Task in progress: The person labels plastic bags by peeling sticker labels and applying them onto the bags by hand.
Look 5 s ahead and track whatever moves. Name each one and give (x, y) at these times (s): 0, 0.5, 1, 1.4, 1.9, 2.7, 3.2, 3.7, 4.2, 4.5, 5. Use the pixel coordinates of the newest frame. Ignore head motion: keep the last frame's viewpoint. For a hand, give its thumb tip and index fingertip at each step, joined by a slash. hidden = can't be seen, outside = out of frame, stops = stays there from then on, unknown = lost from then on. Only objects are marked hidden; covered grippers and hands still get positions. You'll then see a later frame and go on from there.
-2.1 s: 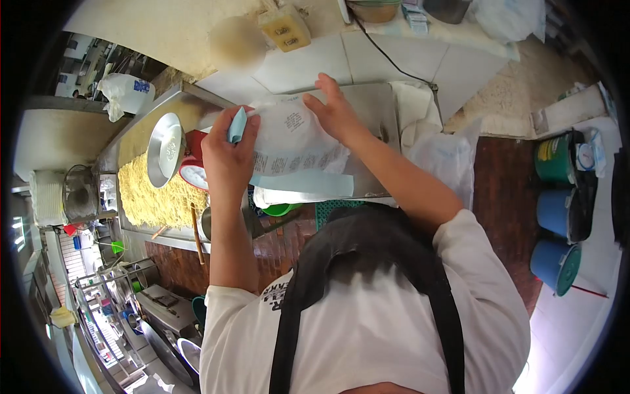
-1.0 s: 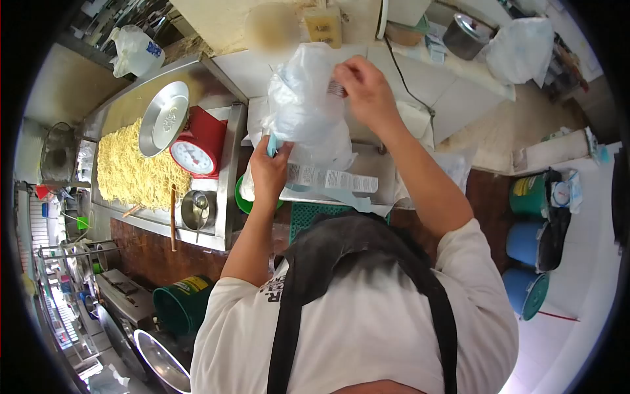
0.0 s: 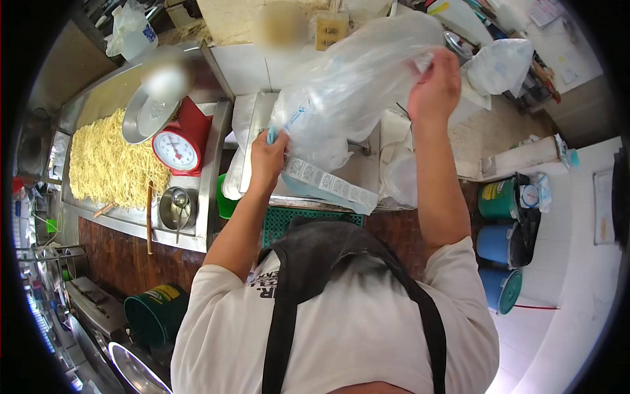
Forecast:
blue backing strip of sticker labels: (310, 177) (298, 130) (394, 172) (407, 203) (390, 207) (397, 213) (413, 173) (343, 198) (350, 197) (357, 185) (349, 156)
clear plastic bag: (354, 84) (424, 119) (428, 206) (424, 180) (402, 177) (409, 173) (422, 168) stops
white printed sticker label: hidden hidden hidden hidden hidden hidden (420, 180) (348, 187) (355, 189) (398, 175) (383, 134)
left hand: (287, 133)/(285, 140) (324, 138)/(317, 92) (411, 174)/(413, 173) (415, 162)/(415, 162) (387, 178)/(380, 171) (401, 194)/(389, 179) (405, 148)/(417, 145) (341, 166)/(348, 178) (343, 163)/(348, 183) (337, 150)/(344, 167) (336, 134)/(339, 123)
right hand: (443, 53)/(437, 52) (515, 157)/(497, 124) (468, 205)/(457, 202) (442, 177)/(442, 171) (419, 175)/(419, 175) (418, 191)/(420, 175) (423, 178)/(430, 166) (352, 193)/(356, 174) (359, 192)/(360, 184) (392, 185)/(410, 159) (381, 165)/(393, 134)

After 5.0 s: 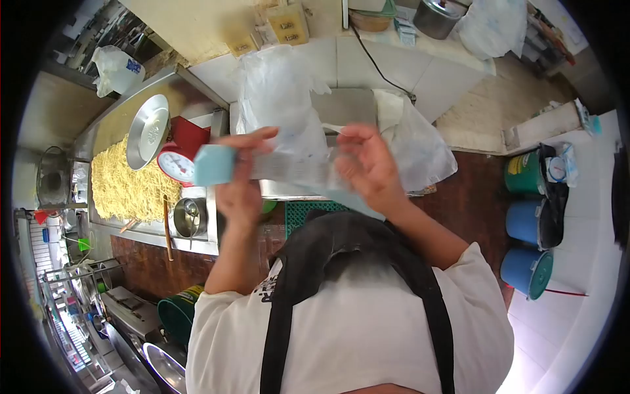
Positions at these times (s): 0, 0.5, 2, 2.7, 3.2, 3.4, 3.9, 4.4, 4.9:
blue backing strip of sticker labels: (276, 167) (257, 142) (253, 147) (274, 187) (275, 187) (277, 185) (204, 118) (387, 137) (386, 134)
clear plastic bag: (279, 103) (289, 112) (281, 109) (282, 95) (301, 85) (322, 52) (343, 159) (427, 209) (409, 173)
white printed sticker label: (333, 129) (290, 108) (288, 96) (307, 82) hidden hidden hidden hidden hidden
left hand: (256, 149)/(261, 136) (281, 95)/(285, 57) (262, 73)/(263, 57) (241, 136)/(243, 137) (256, 138)/(254, 130) (258, 141)/(248, 131) (263, 145)/(267, 107) (404, 146)/(403, 148) (398, 140)/(397, 138)
right hand: (335, 165)/(345, 126) (302, 112)/(299, 99) (289, 82)/(302, 54) (311, 77)/(315, 76) (353, 42)/(350, 39) (393, 29)/(399, 13) (444, 253)/(449, 225) (468, 163)/(453, 157) (435, 144)/(428, 147)

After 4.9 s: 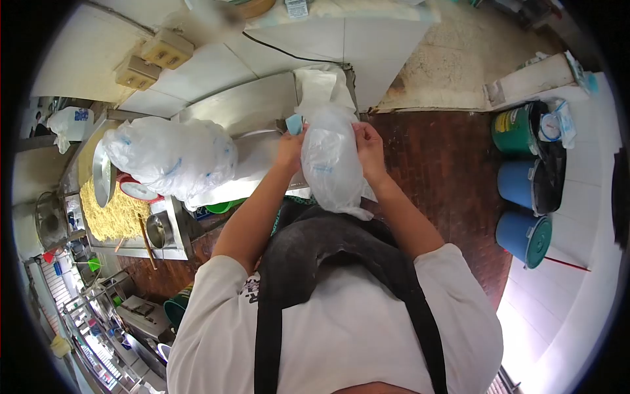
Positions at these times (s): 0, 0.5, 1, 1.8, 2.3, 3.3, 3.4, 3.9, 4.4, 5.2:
blue backing strip of sticker labels: (294, 126) (310, 131) (318, 184) (195, 191) (163, 227) (150, 222) (148, 224) (157, 223) (127, 210) (174, 201)
clear plastic bag: (333, 163) (343, 157) (342, 151) (343, 145) stops
white printed sticker label: hidden hidden hidden (212, 202) (166, 230) (152, 228) (151, 230) (162, 230) (150, 190) (146, 168)
left hand: (310, 129)/(310, 127) (315, 135)/(307, 128) (324, 166)/(317, 140) (175, 178)/(208, 157) (153, 205)/(163, 208) (143, 201)/(152, 202) (143, 202)/(151, 201) (147, 200)/(157, 198) (102, 202)/(92, 196) (145, 166)/(143, 161)
right hand: (355, 126)/(349, 129) (344, 138)/(347, 131) (346, 158)/(346, 125) (218, 206)/(212, 188) (170, 234)/(155, 224) (158, 223)/(145, 217) (154, 228)/(142, 223) (163, 226)/(157, 225) (154, 196)/(154, 181) (149, 163)/(153, 154)

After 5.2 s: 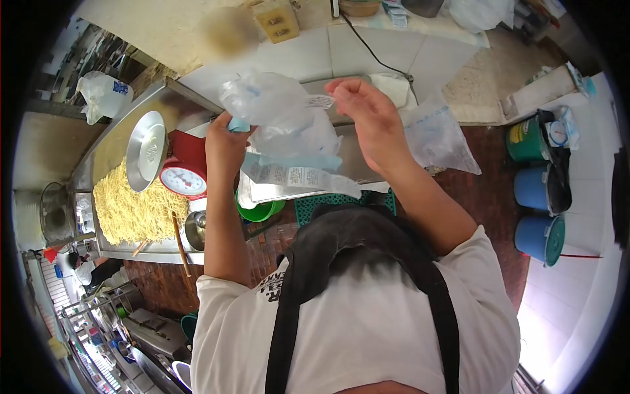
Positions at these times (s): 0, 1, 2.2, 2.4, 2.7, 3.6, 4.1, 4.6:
blue backing strip of sticker labels: (285, 170) (272, 184) (286, 168) (283, 172) (283, 173) (289, 170) (284, 173) (305, 189)
clear plastic bag: (276, 110) (277, 125) (298, 120) (298, 121) (294, 123) (292, 122) (298, 120) (295, 105)
white printed sticker label: (318, 101) (347, 76) (343, 100) (317, 109) (310, 111) (297, 116) (313, 112) (324, 79)
left hand: (253, 124)/(248, 119) (244, 150)/(245, 145) (269, 93)/(259, 97) (274, 96)/(263, 99) (265, 96)/(259, 103) (267, 98)/(260, 105) (263, 104)/(256, 104) (255, 142)/(265, 145)
right hand: (337, 94)/(331, 89) (313, 121)/(343, 79) (357, 98)/(355, 85) (327, 100)/(318, 100) (325, 101)/(312, 104) (309, 123)/(338, 86) (337, 97)/(338, 74) (327, 65)/(326, 68)

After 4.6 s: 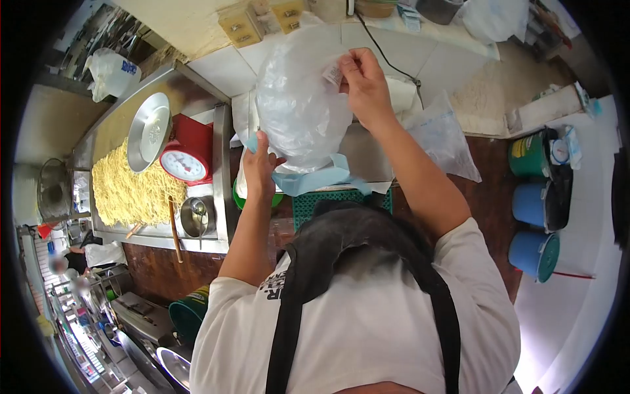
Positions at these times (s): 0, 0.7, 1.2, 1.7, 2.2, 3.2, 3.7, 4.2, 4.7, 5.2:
blue backing strip of sticker labels: (305, 181) (312, 177) (311, 178) (235, 168) (353, 196) (394, 164) (403, 169) (409, 180) (422, 151) (316, 192)
clear plastic bag: (303, 97) (307, 98) (330, 75) (383, 99) (436, 235) (421, 151) (427, 153) (431, 144) (443, 141) (443, 141)
white printed sticker label: (334, 74) (351, 67) (387, 37) (502, 74) (443, 125) (409, 154) (414, 163) (424, 153) (435, 148) (452, 142)
left hand: (260, 131)/(269, 135) (265, 136)/(271, 138) (270, 137)/(273, 141) (228, 143)/(226, 122) (374, 202)/(372, 199) (398, 132)/(389, 130) (404, 139)/(391, 134) (410, 149)/(402, 141) (374, 135)/(423, 119) (297, 164)/(307, 158)
right hand: (338, 60)/(337, 63) (364, 52)/(361, 55) (409, 22)/(403, 21) (523, 59)/(513, 46) (438, 186)/(427, 183) (436, 148)/(437, 143) (450, 146)/(447, 131) (446, 153)/(440, 131) (422, 165)/(423, 131) (327, 205)/(332, 164)

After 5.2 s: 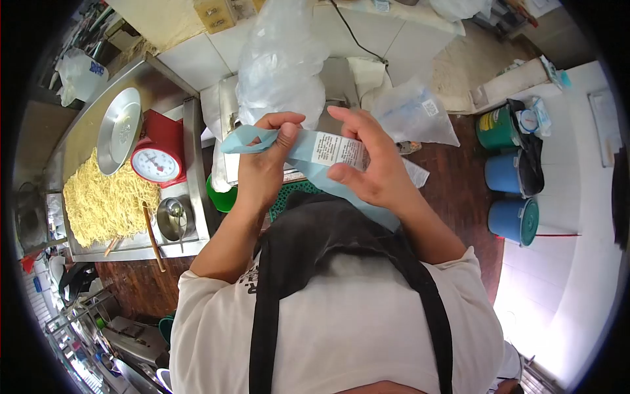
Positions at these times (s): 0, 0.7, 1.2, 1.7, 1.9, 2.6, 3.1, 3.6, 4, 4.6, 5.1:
blue backing strip of sticker labels: (315, 150) (285, 162) (249, 146) (274, 141) (283, 155) (271, 161) (255, 157) (239, 151) (256, 71) (244, 131) (245, 138)
clear plastic bag: (282, 67) (282, 67) (282, 67) (279, 60) (279, 70) (271, 88) (280, 76) (278, 92) (286, 94) (285, 96) (289, 100)
white printed sticker label: (326, 149) (300, 171) (327, 146) (331, 50) (332, 55) (326, 61) (335, 52) (374, 72) (343, 84) (288, 77) (292, 79)
left hand: (292, 124)/(300, 119) (281, 122)/(290, 121) (194, 112)/(203, 100) (268, 101)/(252, 84) (275, 122)/(254, 101) (270, 127)/(257, 108) (267, 98)/(250, 83) (233, 113)/(218, 95) (263, 79)/(263, 55) (258, 79)/(262, 65) (261, 76)/(263, 66)
right hand: (329, 160)/(332, 117) (302, 162)/(300, 152) (339, 142)/(346, 132) (284, 105)/(325, 52) (297, 108)/(326, 62) (285, 122)/(315, 61) (279, 105)/(311, 57) (333, 95)/(373, 68) (321, 87)/(327, 79) (298, 71)/(300, 73) (301, 74)/(332, 54)

